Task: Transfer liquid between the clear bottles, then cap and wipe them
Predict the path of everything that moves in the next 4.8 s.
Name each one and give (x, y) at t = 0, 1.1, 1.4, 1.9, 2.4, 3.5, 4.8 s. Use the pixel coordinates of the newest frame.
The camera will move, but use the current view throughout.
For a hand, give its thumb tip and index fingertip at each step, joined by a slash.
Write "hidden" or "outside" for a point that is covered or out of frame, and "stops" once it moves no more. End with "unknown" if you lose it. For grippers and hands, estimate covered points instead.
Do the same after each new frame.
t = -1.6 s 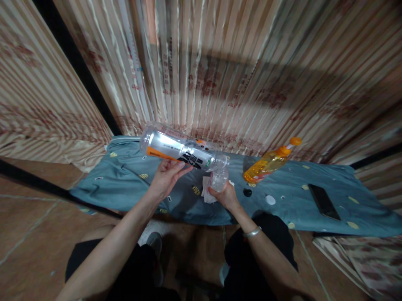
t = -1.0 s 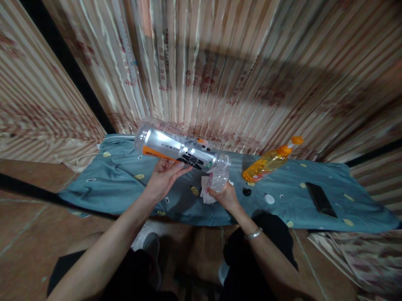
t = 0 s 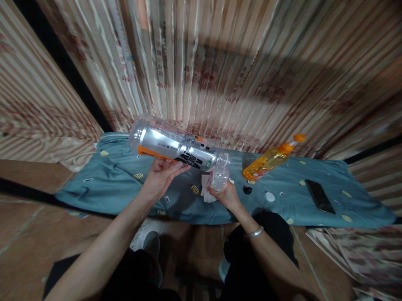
left hand: (183, 164)/(174, 165) (185, 163)/(176, 164) (185, 162)/(178, 162) (186, 162)/(177, 162) (185, 160)/(179, 153) (186, 157)/(181, 151) (186, 155)/(180, 149)

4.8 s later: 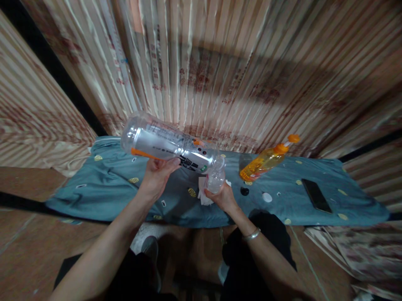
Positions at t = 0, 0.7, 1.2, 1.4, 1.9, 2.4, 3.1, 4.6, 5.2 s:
large clear bottle with silver and orange label: (167, 144) (168, 143) (168, 142) (168, 141) (169, 141) (169, 141) (170, 141) (171, 138) (172, 136)
left hand: (180, 159)/(174, 153) (182, 159)/(175, 153) (184, 159)/(177, 152) (184, 160)/(178, 154) (185, 160)/(179, 153) (185, 160)/(179, 153) (187, 163)/(180, 152) (190, 161)/(182, 151) (193, 160)/(185, 152)

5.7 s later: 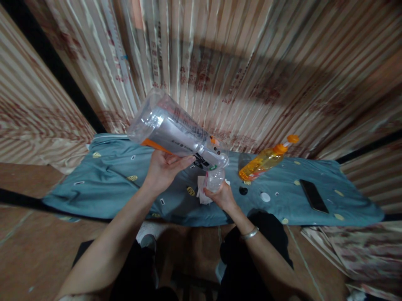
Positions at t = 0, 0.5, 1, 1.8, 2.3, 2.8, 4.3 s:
large clear bottle with silver and orange label: (174, 130) (175, 130) (176, 129) (179, 126) (181, 124) (183, 123) (183, 165)
left hand: (199, 158)/(190, 151) (201, 158)/(191, 151) (203, 159)/(192, 152) (206, 160)/(195, 154) (207, 159)/(197, 153) (207, 160)/(198, 158) (175, 166)/(182, 168)

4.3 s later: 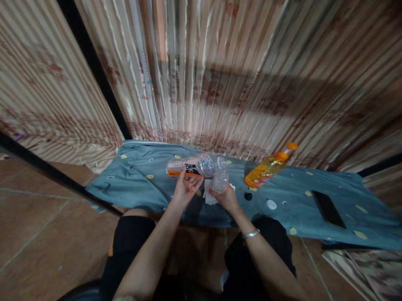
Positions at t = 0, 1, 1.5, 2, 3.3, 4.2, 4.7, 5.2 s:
large clear bottle with silver and orange label: (192, 166) (178, 163) stops
black bottle cap: (248, 196) (248, 196) (248, 196) (248, 196) (250, 187) (230, 166) stops
left hand: (185, 167)/(191, 169) (170, 173)/(186, 167) (183, 175)/(190, 177) (222, 201)/(217, 176) (223, 197)/(218, 174) stops
right hand: (211, 189)/(218, 177) (211, 190)/(216, 182) (211, 190)/(218, 179) (213, 187)/(216, 179) (246, 189)/(247, 185) (232, 172)/(224, 165) (230, 173)/(224, 161) (232, 172)/(225, 170)

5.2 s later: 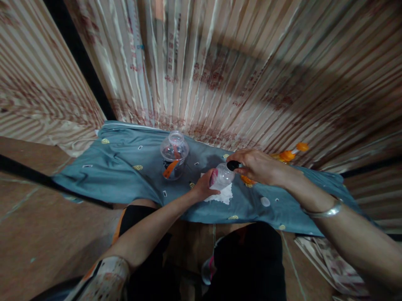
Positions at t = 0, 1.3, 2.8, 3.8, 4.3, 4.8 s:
black bottle cap: (233, 165) (231, 165) (232, 165) (229, 165) (225, 163) (225, 164)
white paper tissue: (222, 194) (222, 194) (222, 194) (222, 194) (221, 196) (237, 172)
right hand: (235, 170)/(227, 167) (231, 170)/(231, 166) (231, 169)/(235, 166) (234, 181)/(232, 172) (224, 187)/(225, 189) (236, 169)/(230, 162)

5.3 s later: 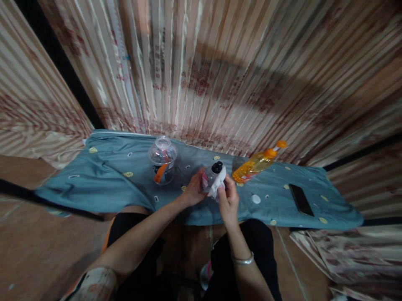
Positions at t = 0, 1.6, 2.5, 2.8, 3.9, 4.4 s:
white paper tissue: (218, 182) (228, 175) (220, 180) (215, 180) (216, 182) (214, 185)
right hand: (220, 186)/(221, 173) (212, 177)/(216, 170) (204, 188)/(218, 170) (212, 182)/(223, 169) (217, 178)/(224, 168) (213, 190)/(222, 174)

